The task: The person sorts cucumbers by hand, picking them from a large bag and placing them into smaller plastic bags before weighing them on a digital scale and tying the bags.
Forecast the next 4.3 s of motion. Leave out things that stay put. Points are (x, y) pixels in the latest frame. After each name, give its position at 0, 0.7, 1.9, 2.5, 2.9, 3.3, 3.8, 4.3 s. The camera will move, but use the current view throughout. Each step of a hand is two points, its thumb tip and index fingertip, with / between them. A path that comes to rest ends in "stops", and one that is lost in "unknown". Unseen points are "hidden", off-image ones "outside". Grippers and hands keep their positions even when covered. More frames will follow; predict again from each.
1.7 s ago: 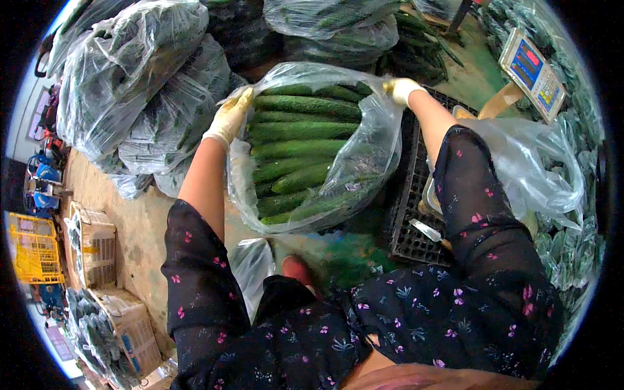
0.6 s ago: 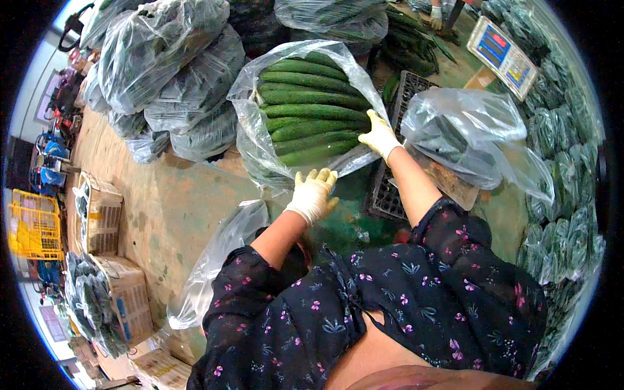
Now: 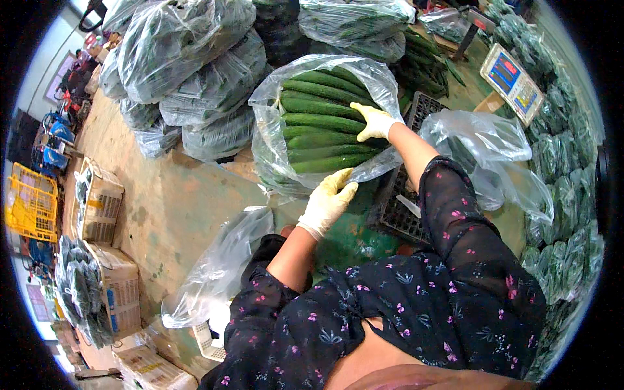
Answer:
small clear plastic bag: (480, 154) (480, 154) (491, 177) (479, 175) (476, 172) (465, 168) stops
long green cucumber: (327, 108) (370, 121) (579, 182) (467, 169) (507, 196) (507, 196) hidden hidden
long green cucumber: hidden hidden hidden hidden hidden hidden (361, 184) (324, 151)
left hand: (355, 184)/(349, 170) (346, 174)/(345, 164) (509, 123)/(505, 116) (498, 117)/(490, 102) (484, 124)/(480, 109) (465, 155)/(459, 136) (441, 216)/(439, 196) (436, 223)/(428, 215)
right hand: (360, 139)/(352, 103) (398, 154)/(369, 145) (527, 199)/(537, 153) (473, 182)/(486, 144) (512, 214)/(529, 165) (502, 226)/(518, 183) (432, 234)/(421, 219) (350, 162)/(356, 141)

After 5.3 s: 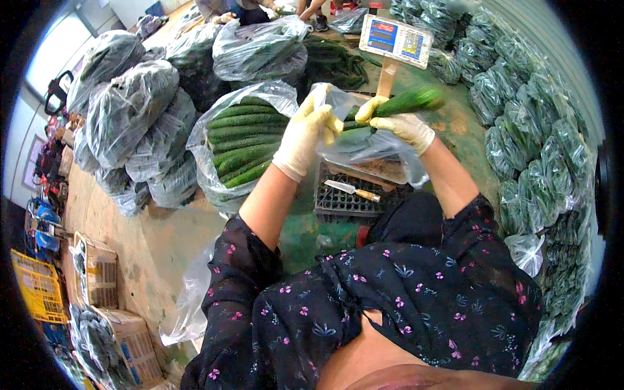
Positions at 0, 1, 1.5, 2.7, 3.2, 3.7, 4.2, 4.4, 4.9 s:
small clear plastic bag: (369, 138) (348, 136) stops
small clear plastic bag: (193, 297) (193, 297) (204, 298) (197, 278) (212, 273) stops
long green cucumber: (395, 105) (257, 187) (186, 298) (203, 265) hidden hidden hidden hidden hidden
left hand: (328, 107)/(333, 92) (237, 266)/(226, 256) (175, 325)/(181, 326) (160, 307)/(160, 300) (181, 252)/(165, 243) (252, 195)/(247, 187) (255, 192)/(252, 186) (254, 192)/(251, 186) (264, 183)/(263, 180)
right hand: (373, 124)/(364, 113) (335, 195)/(312, 168) (200, 297)/(186, 288) (204, 239)/(197, 225) (242, 151)/(237, 145) (275, 145)/(267, 134) (290, 168)/(281, 145) (283, 168)/(277, 152) (282, 155)/(277, 147)

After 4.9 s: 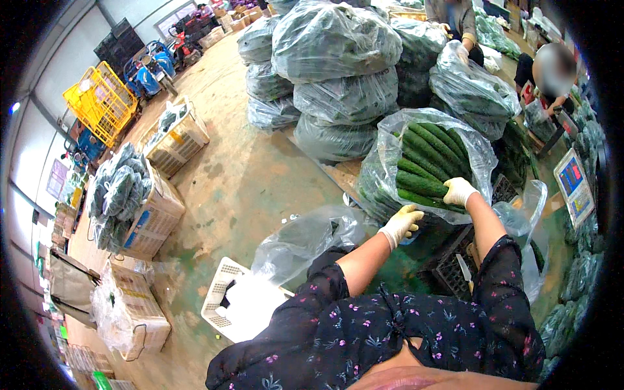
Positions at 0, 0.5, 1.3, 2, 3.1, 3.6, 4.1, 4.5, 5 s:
small clear plastic bag: (525, 234) (525, 234) (525, 234) (525, 234) (525, 234) (525, 234) (525, 234) (525, 234) (527, 251)
long green cucumber: (424, 185) (456, 144) (436, 266) (446, 288) (369, 270) (467, 244) (579, 265) (547, 218) (521, 228)
slender green cucumber: (424, 200) (446, 169) (395, 259) (427, 278) (302, 295) (280, 250) (490, 253) (551, 252) (537, 222)
left hand: (422, 213)/(417, 207) (425, 199)/(414, 193) (383, 208)/(404, 207) (408, 227)/(420, 219) (295, 264)/(315, 272) (271, 218)/(282, 212) (483, 218)/(490, 212) (546, 216)/(543, 222) (525, 186)/(527, 190)
right hand: (447, 202)/(445, 190) (495, 161)/(492, 149) (430, 268)/(412, 253) (437, 276)/(421, 266) (390, 257)/(374, 247) (457, 276)/(452, 238) (553, 259)/(560, 245) (528, 243)/(533, 228) (519, 244)/(529, 226)

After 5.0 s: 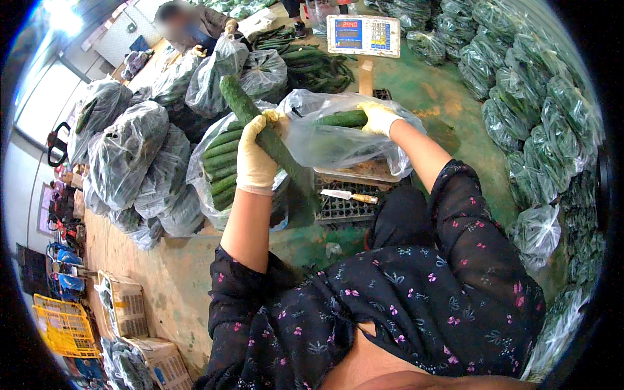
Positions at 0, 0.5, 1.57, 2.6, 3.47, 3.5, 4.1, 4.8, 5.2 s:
small clear plastic bag: (349, 135) (346, 133) (346, 133) (346, 133) (375, 140) (375, 140) (372, 138) (364, 144) (364, 134)
small clear plastic bag: (229, 290) (229, 290) (227, 299) (216, 310) (198, 335) stops
long green cucumber: (346, 119) (371, 125) hidden hidden hidden hidden hidden hidden hidden
slender green cucumber: (268, 139) (274, 207) (210, 305) hidden hidden hidden hidden hidden hidden
green cucumber with pale tip: hidden hidden hidden hidden (366, 147) (366, 147) (350, 152) (344, 150) (342, 135)
left hand: (261, 119)/(269, 116) (230, 183)/(242, 166) (212, 323)/(210, 315) (198, 337)/(195, 339) (304, 140)/(314, 130) (303, 148)/(318, 134) (280, 124)/(304, 114) (287, 148)/(309, 134) (290, 119)/(296, 107)
right hand: (364, 127)/(358, 107) (295, 226)/(275, 191) (201, 297)/(210, 301) (253, 271)/(247, 263) (380, 190)/(367, 188) (382, 194)/(368, 192) (379, 162)/(373, 148) (348, 159)/(339, 146) (333, 140)/(333, 127)

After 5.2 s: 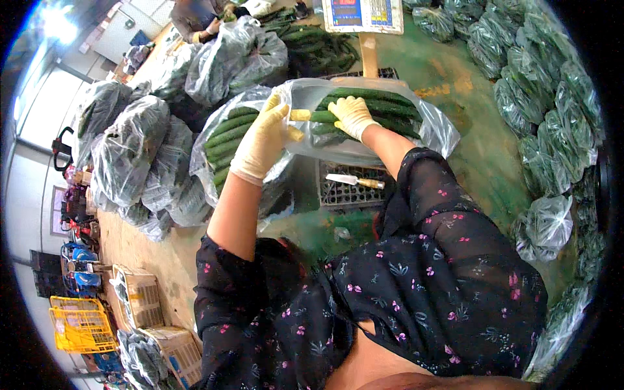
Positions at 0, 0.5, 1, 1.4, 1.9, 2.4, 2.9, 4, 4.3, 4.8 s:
small clear plastic bag: (366, 119) (358, 130) (353, 132) stops
green cucumber with pale tip: (346, 117) (363, 102) (349, 76) (229, 175) (271, 241) (265, 236) (261, 239) (233, 269) (224, 282) (210, 290)
small wooden-handled knife: (356, 180) (356, 180) (356, 180) (356, 180) (364, 169) (307, 178) (229, 206) (359, 171) (355, 173) (348, 177)
left hand: (284, 106)/(292, 92) (265, 109)/(274, 97) (263, 110)/(243, 94) (251, 171)/(249, 148) (249, 223)/(258, 221) (248, 215)/(257, 215) (254, 218)/(258, 216) (203, 262)/(211, 247) (200, 280)/(207, 264) (212, 326)/(191, 336)
right hand: (338, 123)/(337, 109) (360, 107)/(352, 86) (345, 69)/(327, 43) (230, 162)/(214, 139) (373, 175)/(375, 172) (321, 185)/(318, 178) (237, 189)/(235, 190) (365, 170)/(367, 166) (265, 243)/(260, 226) (228, 278)/(213, 271)

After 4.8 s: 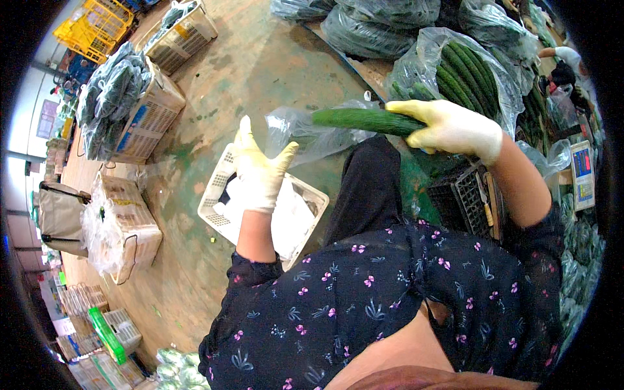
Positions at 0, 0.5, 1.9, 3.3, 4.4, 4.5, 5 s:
small clear plastic bag: (544, 161) (544, 161) (544, 161) (544, 161) (544, 161) (544, 161) (562, 225)
small clear plastic bag: (312, 136) (306, 119) (380, 143) stops
green cucumber with pale tip: (380, 121) (330, 125) hidden hidden hidden hidden hidden
long green cucumber: hidden (455, 110) (456, 111) (443, 100) (577, 281) (570, 246) (504, 183)
left hand: (285, 138)/(248, 118) (233, 95)/(242, 93) (433, 96)/(424, 81) (428, 89)/(414, 68) (529, 155)/(526, 132) (542, 163)/(540, 142) (549, 175)/(543, 159)
right hand: (420, 143)/(394, 110) (340, 110)/(340, 103) (484, 124)/(480, 112) (453, 111)/(452, 95) (574, 282)/(586, 264) (561, 252)/(574, 233) (512, 204)/(512, 192)

